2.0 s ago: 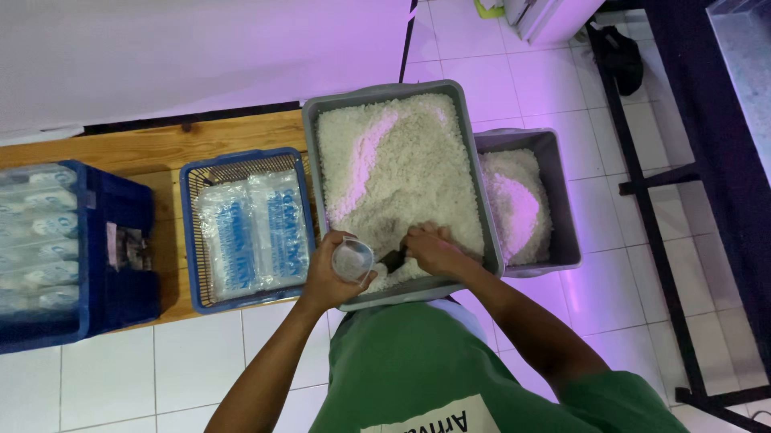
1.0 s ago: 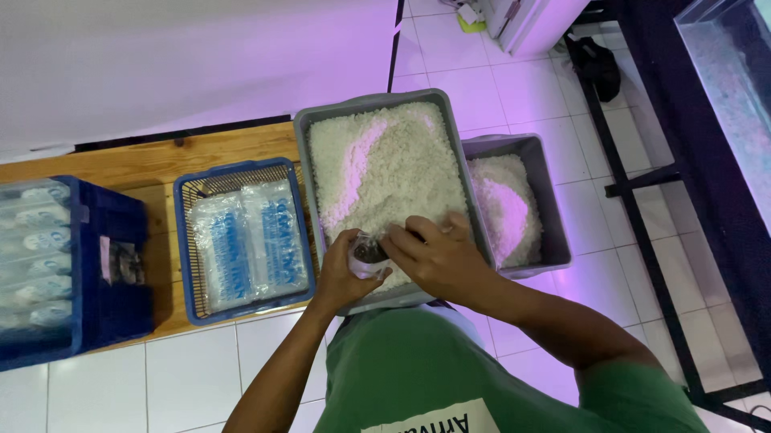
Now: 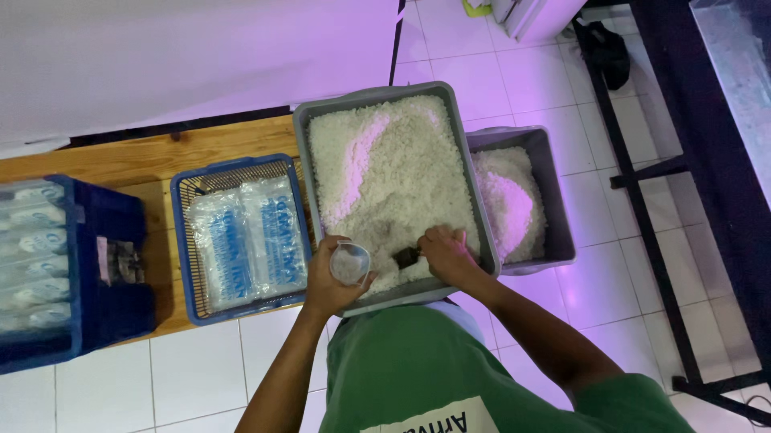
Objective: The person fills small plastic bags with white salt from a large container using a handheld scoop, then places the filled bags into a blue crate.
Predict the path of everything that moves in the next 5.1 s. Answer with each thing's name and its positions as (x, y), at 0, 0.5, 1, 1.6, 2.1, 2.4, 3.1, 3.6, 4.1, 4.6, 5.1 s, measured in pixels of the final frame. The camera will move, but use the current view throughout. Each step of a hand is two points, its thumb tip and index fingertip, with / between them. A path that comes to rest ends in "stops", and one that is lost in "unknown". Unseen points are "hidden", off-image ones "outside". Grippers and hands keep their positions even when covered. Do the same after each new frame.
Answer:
black handheld scoop: (407, 256) (436, 226) (374, 254) (416, 202) (390, 264) (403, 259) (381, 249) (445, 202) (408, 253) (422, 236) (379, 256)
clear plastic bag with blue print: (349, 263) (363, 260) (369, 259) (360, 258) (359, 259) (360, 260) (369, 260) (354, 263) (354, 265) (366, 262) (370, 262)
left hand: (373, 273)/(346, 240) (385, 275)/(359, 240) (388, 270)/(364, 236) (381, 271)/(354, 237) (383, 271)/(354, 239) (382, 271)/(355, 241) (393, 267)/(362, 234) (378, 271)/(350, 243) (374, 275)/(350, 244) (386, 273)/(361, 240) (389, 269)/(362, 237)
right hand: (427, 251)/(424, 247) (461, 219)/(454, 211) (389, 252)/(392, 252) (445, 194)/(435, 190) (403, 248)/(389, 246) (416, 244)/(412, 247) (400, 243)/(404, 244) (474, 199)/(467, 195) (422, 249)/(419, 246) (444, 224)/(437, 223) (400, 257)/(398, 248)

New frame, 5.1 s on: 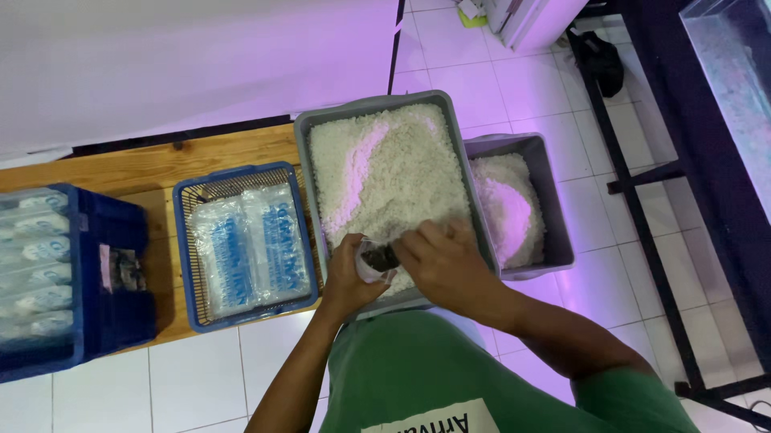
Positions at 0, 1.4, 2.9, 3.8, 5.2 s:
black handheld scoop: (381, 257) (418, 248) (411, 267) (417, 234) (446, 265)
clear plastic bag with blue print: (371, 265) (367, 266) (368, 264) (369, 264) (353, 267)
left hand: (390, 272)/(363, 241) (386, 279)/(359, 243) (387, 280)/(360, 245) (387, 280)/(361, 247) (373, 273)/(344, 243)
right hand: (401, 258)/(399, 250) (435, 234)/(428, 236) (425, 265)/(425, 259) (451, 225)/(441, 218) (458, 265)/(459, 268)

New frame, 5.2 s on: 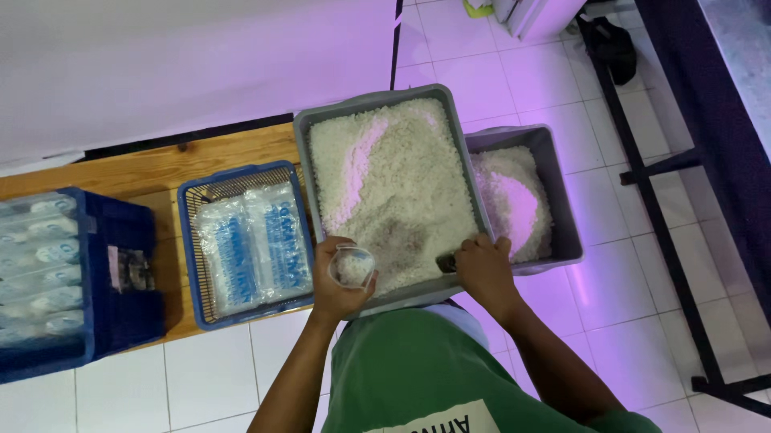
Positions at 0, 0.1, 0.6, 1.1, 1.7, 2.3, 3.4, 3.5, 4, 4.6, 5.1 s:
clear plastic bag with blue print: (352, 267) (352, 268) (379, 265) (392, 223) (391, 223) (388, 229) (401, 253) (402, 259) (396, 261) (391, 254) (393, 255)
left hand: (373, 272)/(343, 243) (375, 273)/(345, 242) (396, 292)/(398, 239) (410, 250)/(385, 208) (407, 269)/(391, 216) (405, 267)/(397, 233) (404, 260)/(402, 246) (406, 259)/(403, 247) (402, 253)/(398, 246) (393, 239)/(390, 237) (396, 238)/(392, 236)
right hand: (461, 262)/(462, 265) (469, 263)/(469, 268) (401, 295)/(386, 229) (395, 260)/(389, 244) (393, 275)/(388, 260) (393, 277)/(388, 260) (396, 240)/(390, 225) (401, 218)/(398, 216) (385, 218)/(386, 212) (409, 186)/(407, 186) (379, 198)/(380, 200)

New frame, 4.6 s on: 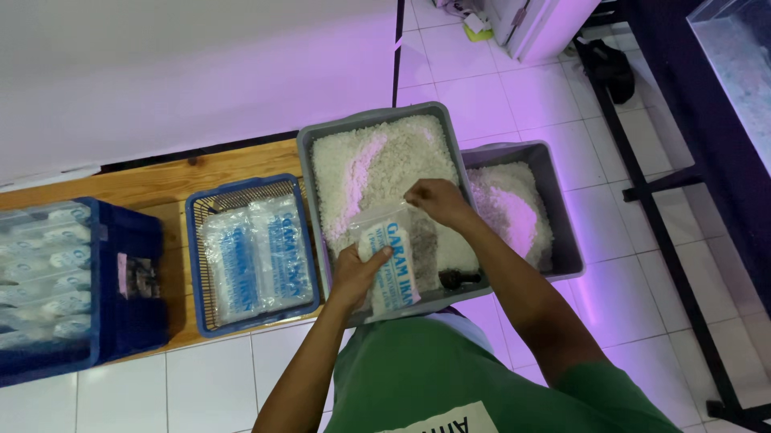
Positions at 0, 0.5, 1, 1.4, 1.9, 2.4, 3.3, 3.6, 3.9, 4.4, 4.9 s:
clear plastic bag with blue print: (389, 262) (390, 262) (382, 258) (386, 258) (379, 255) (369, 259) (369, 261) (373, 258) (379, 263) (382, 263) (378, 268)
left hand: (391, 247)/(389, 246) (394, 246)/(391, 245) (386, 241)/(384, 240) (388, 240)/(387, 240) (385, 249)/(384, 248) (375, 260)/(374, 254) (375, 260)/(374, 254) (379, 254)/(378, 249) (382, 257)/(381, 252) (386, 257)/(385, 252) (383, 258)/(381, 260)
right hand: (407, 196)/(406, 196) (377, 206)/(378, 208) (408, 172)/(403, 176) (378, 245)/(379, 224) (386, 228)/(385, 219) (390, 229)/(391, 221) (373, 230)/(380, 226) (371, 225)/(376, 219) (363, 232)/(370, 228) (365, 233)/(375, 230) (357, 237)/(362, 234)

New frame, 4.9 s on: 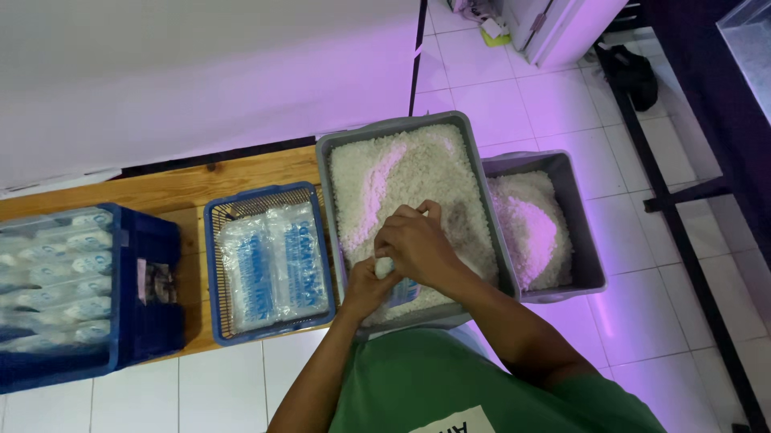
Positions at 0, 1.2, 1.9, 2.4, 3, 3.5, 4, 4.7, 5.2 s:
clear plastic bag with blue print: (396, 281) (334, 293) (227, 322) (165, 327) (12, 331) outside outside outside (11, 343)
left hand: (401, 270)/(399, 273) (349, 279)/(347, 279) (247, 312)/(250, 303) (192, 312)/(196, 308) (20, 336)/(26, 309) (10, 346)/(17, 322) outside (34, 350)/(37, 330) (31, 335)/(32, 331)
right hand: (377, 250)/(381, 247) (308, 255)/(316, 253) (240, 275)/(242, 271) (175, 287)/(176, 281) (28, 357)/(58, 342) outside outside outside (24, 338)/(40, 317)

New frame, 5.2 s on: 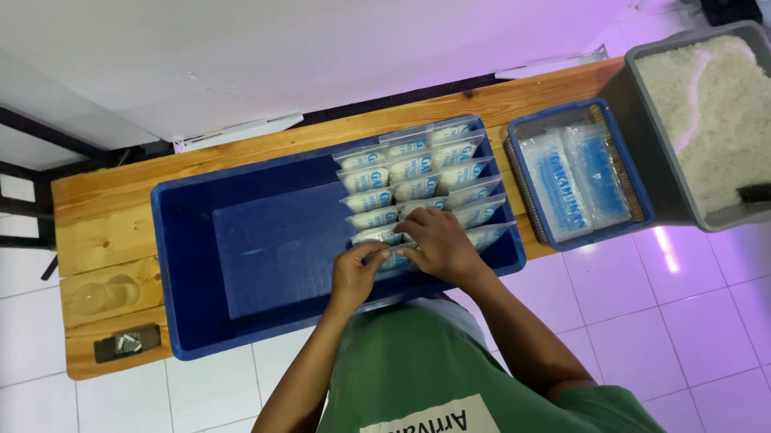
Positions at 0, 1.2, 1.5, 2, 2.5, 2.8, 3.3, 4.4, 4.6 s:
clear plastic bag with blue print: (555, 185) (555, 185) (555, 185) (555, 185) (555, 185) (555, 185) (555, 185) (573, 183) (590, 187)
left hand: (390, 252)/(390, 248) (387, 247)/(379, 212) (373, 229)/(389, 210) (443, 196)/(439, 162) (512, 209)/(524, 185) (558, 212)/(563, 186) (535, 198)/(540, 184) (619, 181)/(549, 147) (648, 183)/(583, 138)
right hand: (398, 252)/(401, 233) (395, 239)/(385, 201) (396, 238)/(389, 191) (501, 245)/(473, 185) (560, 205)/(540, 164) (566, 187)/(553, 169) (541, 206)/(545, 185) (588, 204)/(597, 209) (591, 214)/(595, 213)

